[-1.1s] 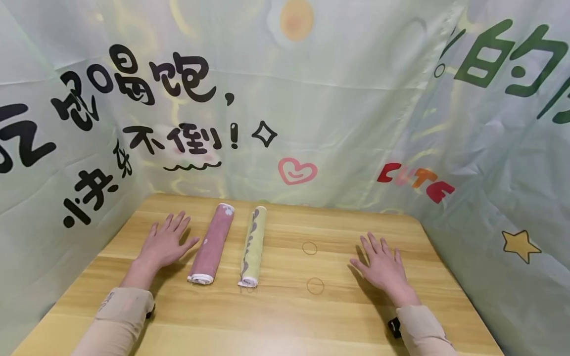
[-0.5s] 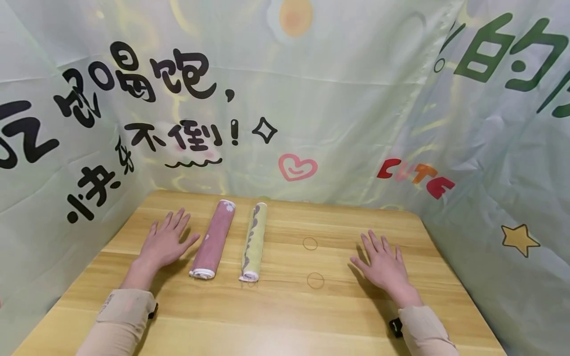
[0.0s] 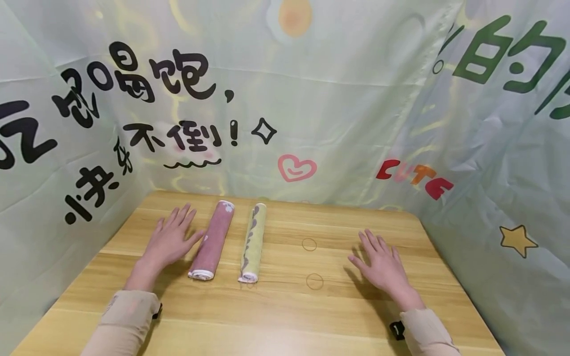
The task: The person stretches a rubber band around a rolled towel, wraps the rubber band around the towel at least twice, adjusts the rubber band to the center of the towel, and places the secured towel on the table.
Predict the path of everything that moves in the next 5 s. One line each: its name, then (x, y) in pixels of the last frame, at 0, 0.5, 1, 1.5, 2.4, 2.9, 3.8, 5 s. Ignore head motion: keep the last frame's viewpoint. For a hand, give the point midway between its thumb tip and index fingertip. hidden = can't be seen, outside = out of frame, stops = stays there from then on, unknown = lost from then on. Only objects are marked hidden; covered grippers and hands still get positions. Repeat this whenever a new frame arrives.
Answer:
yellow rolled towel with gray pattern: (254, 243) (254, 243) (254, 243) (255, 243) (255, 243) (254, 246) (260, 245) (277, 248)
thin brown rubber band: (314, 282) (314, 282) (314, 282) (314, 282) (314, 280) (315, 279) (324, 269) (319, 228)
left hand: (202, 220) (227, 209) (254, 208) (261, 214) (267, 216) (274, 219) (289, 228) (310, 236)
right hand: (360, 246) (342, 250) (325, 267) (318, 277) (321, 283) (323, 283) (329, 266) (325, 225)

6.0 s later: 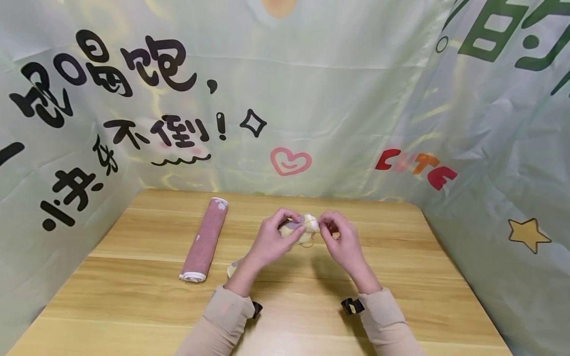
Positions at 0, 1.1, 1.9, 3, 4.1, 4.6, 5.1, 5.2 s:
yellow rolled towel with gray pattern: (272, 246) (282, 258) (266, 242) (277, 243) stops
thin brown rubber band: (317, 223) (317, 232) (286, 231) (300, 221) (293, 217) (308, 223) (315, 223) (313, 222)
left hand: (306, 227) (315, 251) (285, 213) (302, 215) (291, 210) (303, 224) (312, 229) (308, 224)
right hand: (325, 223) (322, 227) (293, 268) (308, 227) (302, 234) (314, 225) (326, 232) (327, 232)

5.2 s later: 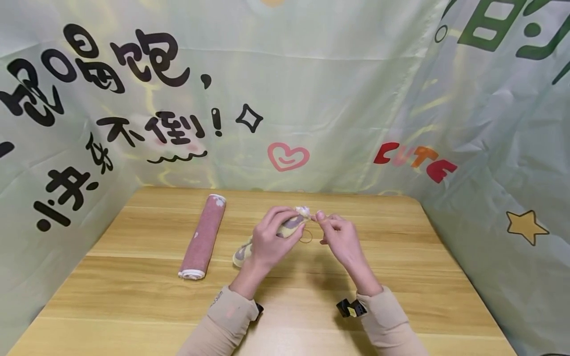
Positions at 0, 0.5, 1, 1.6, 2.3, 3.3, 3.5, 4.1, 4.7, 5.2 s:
yellow rolled towel with gray pattern: (272, 237) (283, 240) (285, 251) (285, 252) (286, 240) (271, 244) (270, 245) (273, 235) (276, 246) (269, 247)
thin brown rubber band: (311, 219) (315, 225) (326, 237) (327, 232) (316, 223) (308, 229) (309, 231) (317, 226) (313, 233) (306, 237)
left hand: (305, 220) (316, 228) (325, 255) (321, 254) (317, 230) (309, 233) (310, 233) (314, 236) (313, 240) (307, 246)
right hand: (325, 228) (319, 224) (323, 220) (326, 218) (323, 218) (313, 226) (313, 225) (331, 218) (319, 223) (316, 226)

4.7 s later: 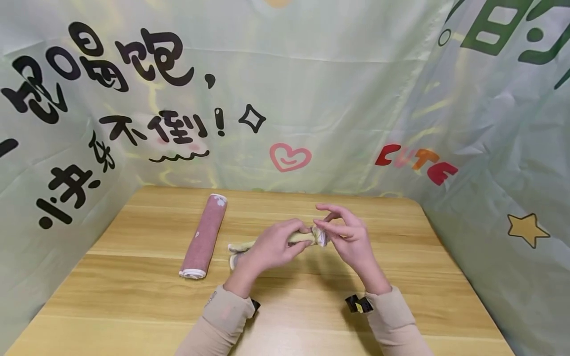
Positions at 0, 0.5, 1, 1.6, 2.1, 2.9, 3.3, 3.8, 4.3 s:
yellow rolled towel with gray pattern: (278, 246) (271, 247) (274, 242) (288, 252) (279, 255) (271, 235) (277, 239) (279, 236) (276, 232)
thin brown rubber band: (315, 233) (308, 238) (319, 243) (324, 247) (310, 249) (299, 231) (299, 225) (297, 212) (294, 209)
left hand: (315, 241) (309, 246) (315, 255) (319, 264) (306, 262) (297, 228) (300, 220) (299, 213) (294, 207)
right hand: (322, 223) (319, 226) (324, 227) (323, 230) (315, 238) (303, 256) (298, 250) (312, 221) (303, 234)

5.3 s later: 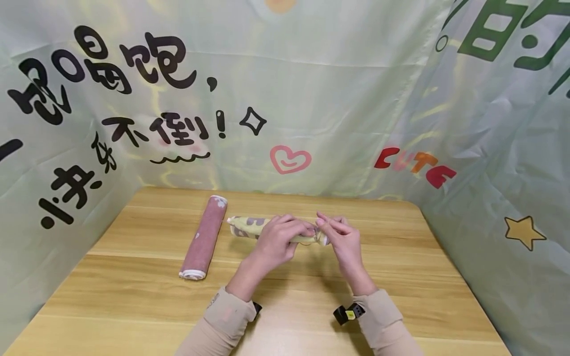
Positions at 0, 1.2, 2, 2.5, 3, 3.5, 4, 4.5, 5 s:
yellow rolled towel with gray pattern: (279, 230) (285, 240) (297, 267) (304, 285) (309, 290) (312, 291) (303, 281) (293, 267) (304, 275)
thin brown rubber band: (316, 230) (312, 227) (324, 233) (323, 236) (322, 239) (320, 244) (319, 240) (313, 230) (324, 235)
left hand: (306, 235) (310, 235) (321, 242) (322, 235) (321, 241) (317, 251) (319, 244) (315, 233) (320, 235)

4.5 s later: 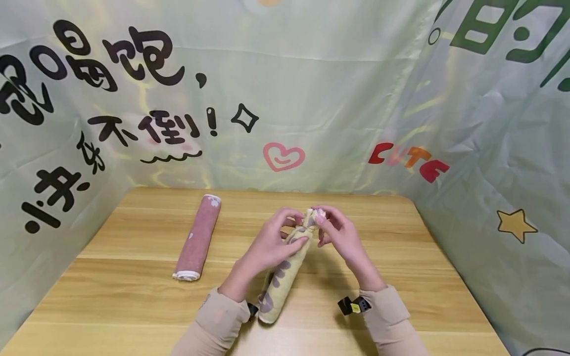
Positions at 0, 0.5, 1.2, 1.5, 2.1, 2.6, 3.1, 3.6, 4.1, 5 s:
yellow rolled towel with gray pattern: (289, 266) (299, 273) (302, 280) (298, 283) (302, 278) (302, 278) (304, 281) (303, 280) (300, 276) (298, 269)
thin brown rubber band: (307, 228) (319, 233) (318, 238) (314, 240) (318, 238) (320, 237) (317, 241) (317, 244) (319, 239) (318, 234)
left hand: (310, 231) (314, 233) (316, 237) (311, 241) (315, 241) (317, 236) (313, 242) (314, 248) (316, 239) (315, 234)

